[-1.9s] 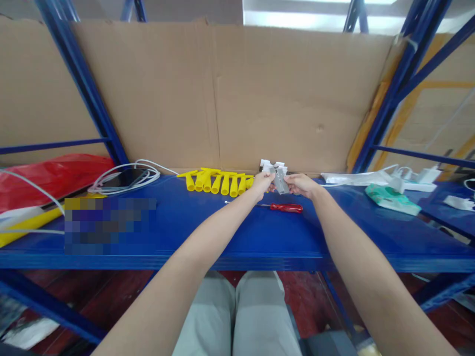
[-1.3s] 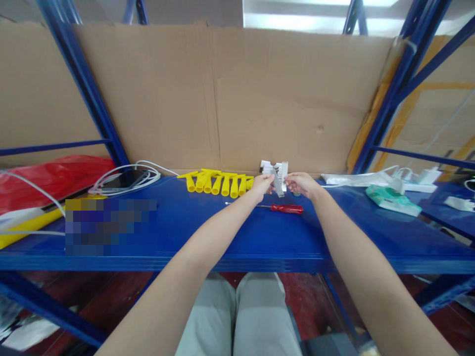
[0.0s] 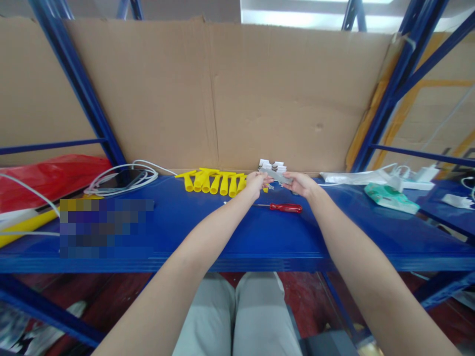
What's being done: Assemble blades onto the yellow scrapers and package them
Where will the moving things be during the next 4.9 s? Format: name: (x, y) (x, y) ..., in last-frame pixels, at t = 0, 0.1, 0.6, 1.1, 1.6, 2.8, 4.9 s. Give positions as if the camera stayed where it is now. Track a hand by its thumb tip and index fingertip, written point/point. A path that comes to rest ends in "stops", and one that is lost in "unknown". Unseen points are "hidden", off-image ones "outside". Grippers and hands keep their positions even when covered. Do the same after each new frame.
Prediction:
small clear plastic bag: (276, 177) (276, 177) (277, 179) (277, 176) (294, 186) stops
left hand: (268, 173)/(266, 174) (268, 174)/(266, 174) (270, 175)/(270, 175) (273, 171)/(270, 174) (268, 178)/(269, 177) (268, 179)/(268, 177) (117, 184)/(115, 185)
right hand: (282, 177)/(281, 171) (282, 177)/(282, 172) (278, 178)/(276, 175) (279, 178)/(282, 175) (297, 184)/(298, 182) (290, 184)/(294, 185) (296, 180)/(298, 180)

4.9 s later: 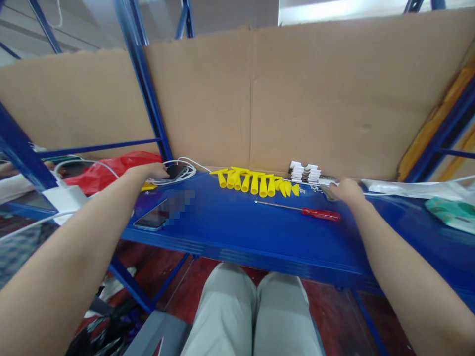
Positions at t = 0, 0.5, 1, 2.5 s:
yellow plastic scraper: hidden (95, 207) (147, 173) (219, 178)
left hand: (168, 176)/(166, 176) (144, 194)/(141, 189) (156, 170)/(153, 165) (228, 177)/(229, 175)

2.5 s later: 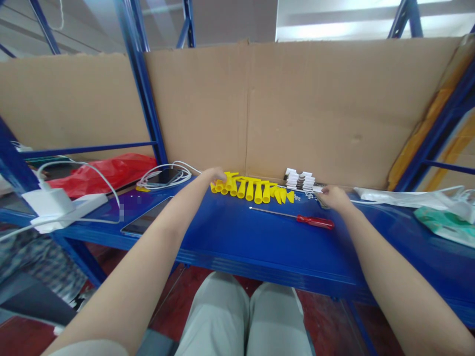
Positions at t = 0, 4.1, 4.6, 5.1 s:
left hand: (223, 182)/(225, 181) (163, 193)/(163, 196) (169, 194)/(170, 196) (184, 187)/(180, 184)

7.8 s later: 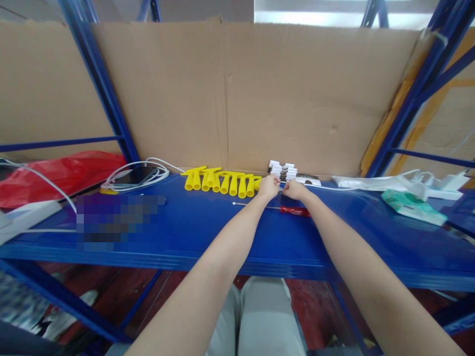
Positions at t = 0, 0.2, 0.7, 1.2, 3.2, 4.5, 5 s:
left hand: (277, 185)/(280, 184) (276, 187)/(280, 187) (274, 190)/(276, 188) (276, 189)/(276, 186) (273, 179)/(274, 175) (201, 164)/(202, 160) unknown
right hand: (285, 192)/(285, 197) (287, 191)/(285, 195) (287, 192)/(278, 191) (284, 191)/(277, 191) (297, 185)/(296, 187) (304, 189)/(296, 186) (303, 188)/(297, 186)

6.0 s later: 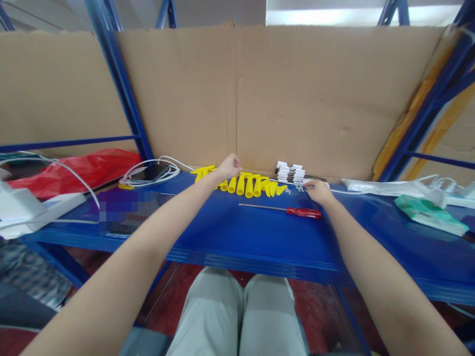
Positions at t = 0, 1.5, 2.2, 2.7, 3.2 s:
left hand: (240, 171)/(239, 164) (240, 157)/(238, 152) (205, 169)/(203, 164) (200, 174)/(201, 168) (209, 179)/(213, 177)
right hand: (306, 188)/(301, 186) (310, 194)/(304, 190) (309, 194)/(308, 189) (308, 193)/(310, 192) (308, 187)/(312, 184)

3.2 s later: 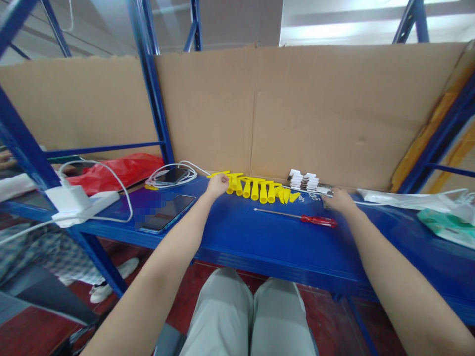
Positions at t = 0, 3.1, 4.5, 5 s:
small yellow plastic piece: (151, 187) hidden (233, 182) (232, 184)
left hand: (225, 183)/(229, 182) (214, 176)/(216, 177) (232, 176)/(238, 173) (229, 191)/(227, 185)
right hand: (321, 195)/(325, 192) (322, 198)/(320, 199) stops

